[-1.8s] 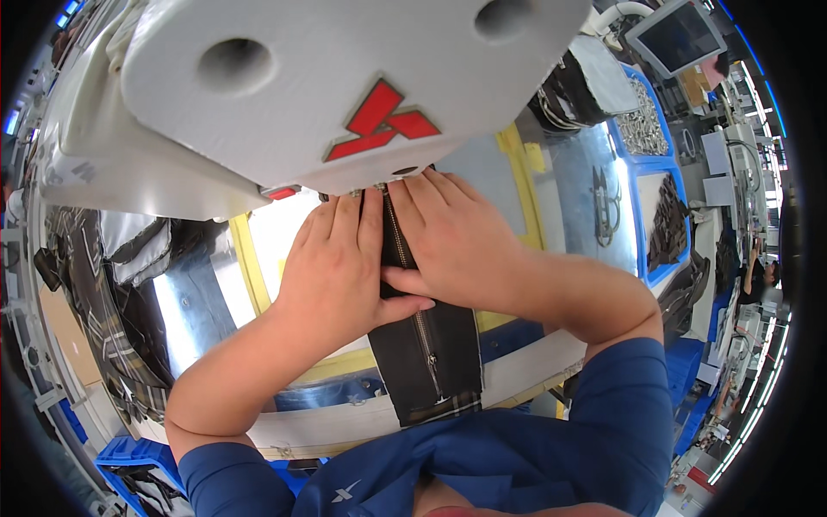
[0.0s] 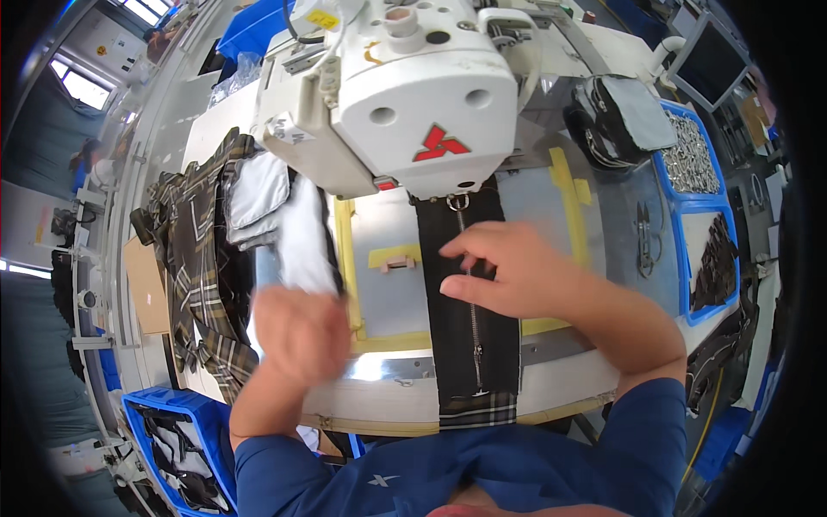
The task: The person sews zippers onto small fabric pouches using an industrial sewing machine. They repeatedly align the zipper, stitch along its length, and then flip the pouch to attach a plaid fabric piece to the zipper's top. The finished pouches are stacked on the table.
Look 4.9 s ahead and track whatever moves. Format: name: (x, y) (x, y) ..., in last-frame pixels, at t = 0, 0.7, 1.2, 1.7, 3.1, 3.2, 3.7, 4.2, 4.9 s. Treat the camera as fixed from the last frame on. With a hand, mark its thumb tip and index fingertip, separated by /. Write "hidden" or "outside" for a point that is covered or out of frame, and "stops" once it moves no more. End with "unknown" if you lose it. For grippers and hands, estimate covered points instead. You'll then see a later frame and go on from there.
small black pouch with gray lining: (308, 246) (470, 282) (464, 280) (462, 284) (462, 259) (460, 250) (457, 242) (451, 245) (459, 243)
left hand: (341, 295)/(327, 301) (434, 242)/(432, 233) (441, 253)/(444, 231) (444, 251)/(446, 236) (426, 210)/(414, 199) (419, 210)/(406, 197) (403, 208)/(404, 196) (393, 210)/(403, 187) (413, 202)/(411, 184)
right hand: (443, 292)/(452, 259) (481, 241)/(481, 228) (485, 250)/(482, 240) (480, 248)/(476, 239) (468, 199)/(477, 199) (466, 190)/(478, 189) (465, 192)/(473, 188) (481, 193)/(471, 187) (476, 189)/(481, 186)

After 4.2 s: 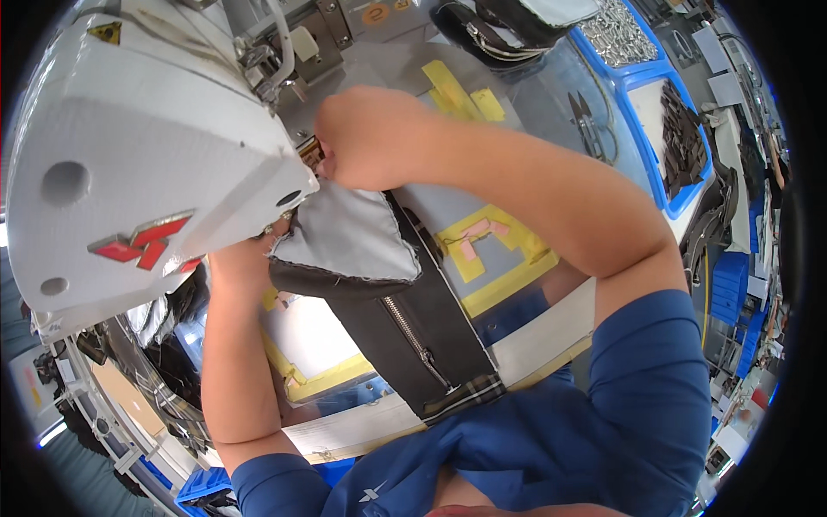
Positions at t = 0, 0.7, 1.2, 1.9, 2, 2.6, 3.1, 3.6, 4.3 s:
small black pouch with gray lining: (346, 238) (353, 234) (354, 230) (350, 235) (356, 233) (371, 236) (356, 237) (354, 240) (348, 245)
left hand: (274, 221)/(272, 191) (288, 205)/(274, 187) (286, 212)/(270, 188) (271, 237)/(268, 213) (270, 266)/(256, 231) (395, 312)/(363, 236) (380, 311)/(353, 242) (376, 310)/(347, 253) (372, 323)/(344, 258)
right hand: (353, 162)/(343, 156) (348, 159)/(356, 150) (341, 160)/(363, 153) (335, 164)/(357, 155) (342, 162)/(364, 154) (351, 157)/(370, 146) (344, 160)/(353, 153) (344, 164)/(356, 157) (340, 170)/(348, 162)

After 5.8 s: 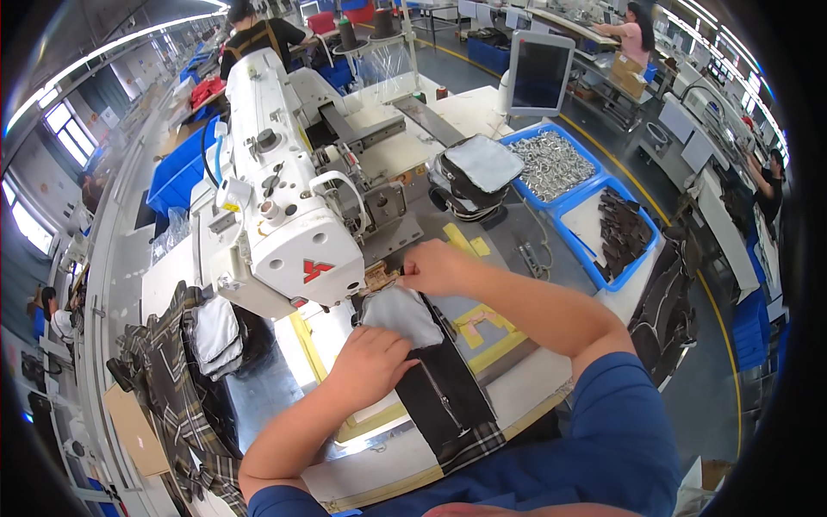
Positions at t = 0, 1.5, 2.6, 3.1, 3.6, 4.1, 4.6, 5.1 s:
black zippered fabric panel with plaid flap: (429, 375) (312, 361) (379, 384) (392, 358) (402, 354) (391, 357) stops
small black pouch with gray lining: (401, 318) (439, 456) (430, 462) (428, 446) (437, 442) stops
left hand: (412, 368)/(403, 351) (235, 353)/(228, 309) (380, 348)/(375, 324) (405, 377)/(396, 359) (404, 382)/(389, 368) (388, 403)/(404, 393) (395, 408)/(405, 399) (387, 409)/(399, 407)
right hand: (400, 284)/(417, 277) (424, 456)/(405, 433) (376, 324)/(364, 312) (421, 376)/(381, 321) (405, 370)/(388, 340) (399, 387)/(369, 342) (394, 382)/(374, 349) (386, 378)/(366, 342)

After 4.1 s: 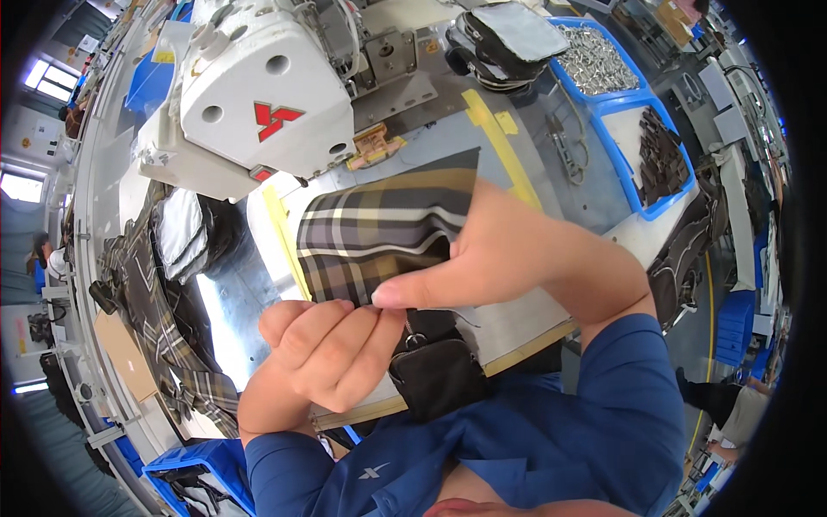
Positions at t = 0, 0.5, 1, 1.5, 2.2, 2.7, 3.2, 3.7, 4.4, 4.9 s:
black zippered fabric panel with plaid flap: (381, 258) (384, 260) (373, 260) (369, 292) (377, 322) (358, 315) (360, 311) (368, 315) (375, 318) (388, 320)
left hand: (375, 317)/(397, 307) (384, 324)/(398, 314) (374, 325)/(389, 326) (352, 330)/(360, 326) (366, 336)/(366, 334) (345, 379)/(312, 333) (344, 359)/(339, 333) (353, 348)/(350, 338) (337, 393)/(355, 288) (381, 310)/(363, 288)
right hand: (391, 299)/(354, 231) (385, 293)/(358, 242) (374, 283)/(349, 230) (407, 275)/(390, 258) (408, 303)/(386, 293) (411, 328)/(407, 310) (413, 339)/(409, 327) (414, 341)/(408, 328) (393, 301)/(385, 277) (388, 299)/(383, 285)

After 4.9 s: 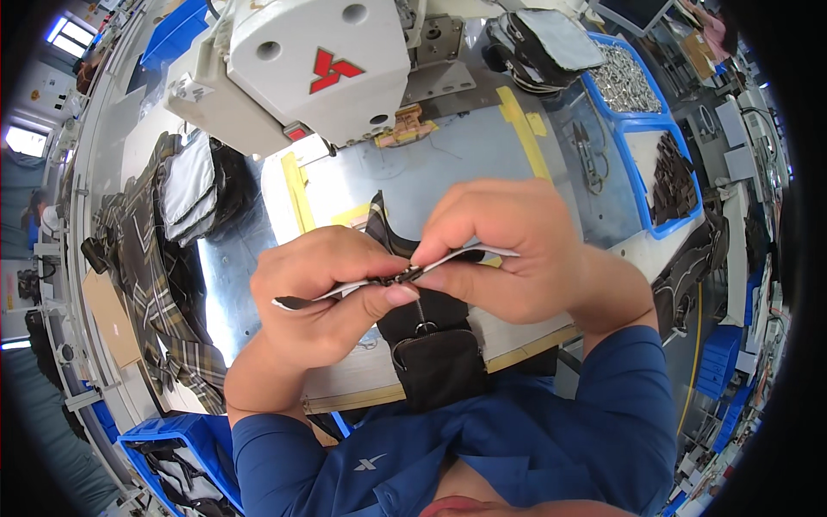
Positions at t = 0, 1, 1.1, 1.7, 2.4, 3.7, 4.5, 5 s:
black zippered fabric panel with plaid flap: (420, 300) (419, 270) (415, 247) (437, 248) (442, 238) stops
small black pouch with gray lining: (438, 368) (442, 375) (448, 379) (455, 358) stops
left hand: (410, 290)/(396, 264) (410, 224)/(399, 203) (391, 166)/(387, 157) (433, 255)/(410, 170) (444, 257)/(418, 170) (412, 236)/(406, 183) (434, 262)/(410, 166) (432, 264)/(412, 170)
right hand: (423, 278)/(423, 262) (427, 216)/(420, 194) (414, 173)/(412, 171) (432, 162)/(452, 163) (438, 178)/(441, 149) (434, 216)/(424, 169) stops

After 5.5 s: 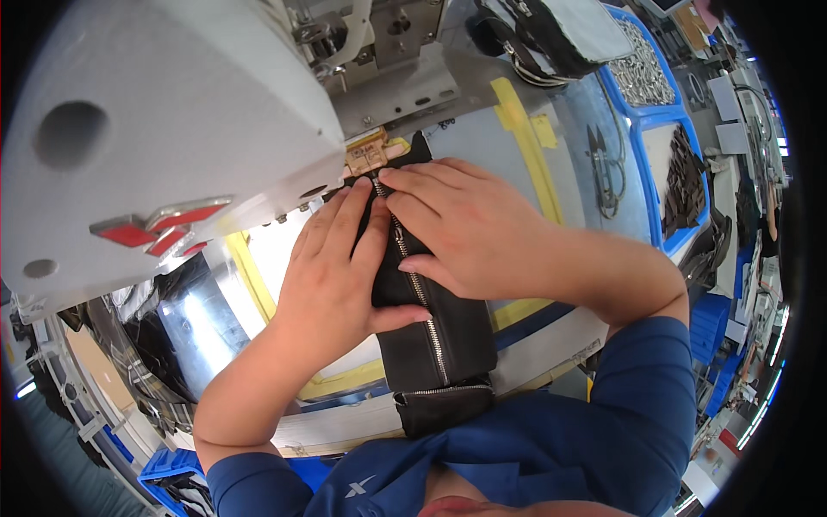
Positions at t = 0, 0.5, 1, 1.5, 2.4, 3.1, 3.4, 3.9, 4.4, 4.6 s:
black zippered fabric panel with plaid flap: (423, 291) (421, 292) (421, 277) (426, 281) (439, 286) (442, 287) (432, 288) (427, 292) (406, 297) (405, 299)
small dark fabric tab: hidden hidden hidden (670, 136) (388, 182) (385, 193) (383, 184) (383, 187) (355, 188) (355, 188)
left hand: (415, 314)/(381, 203) (411, 304)/(373, 195) (402, 271)/(385, 181) (407, 272)/(391, 185) (426, 286)/(411, 218) (423, 291)/(412, 234) (415, 274)/(387, 208) (408, 276)/(380, 206) (399, 269)/(353, 209) (401, 272)/(354, 210)
right hand: (409, 261)/(398, 200) (418, 221)/(410, 174) (670, 122)/(674, 124) (673, 145)/(676, 138) (407, 194)/(397, 178) (413, 203)/(399, 189) (414, 203)/(395, 188) (418, 214)/(406, 196) (394, 202)/(371, 192) (392, 200)/(367, 191)

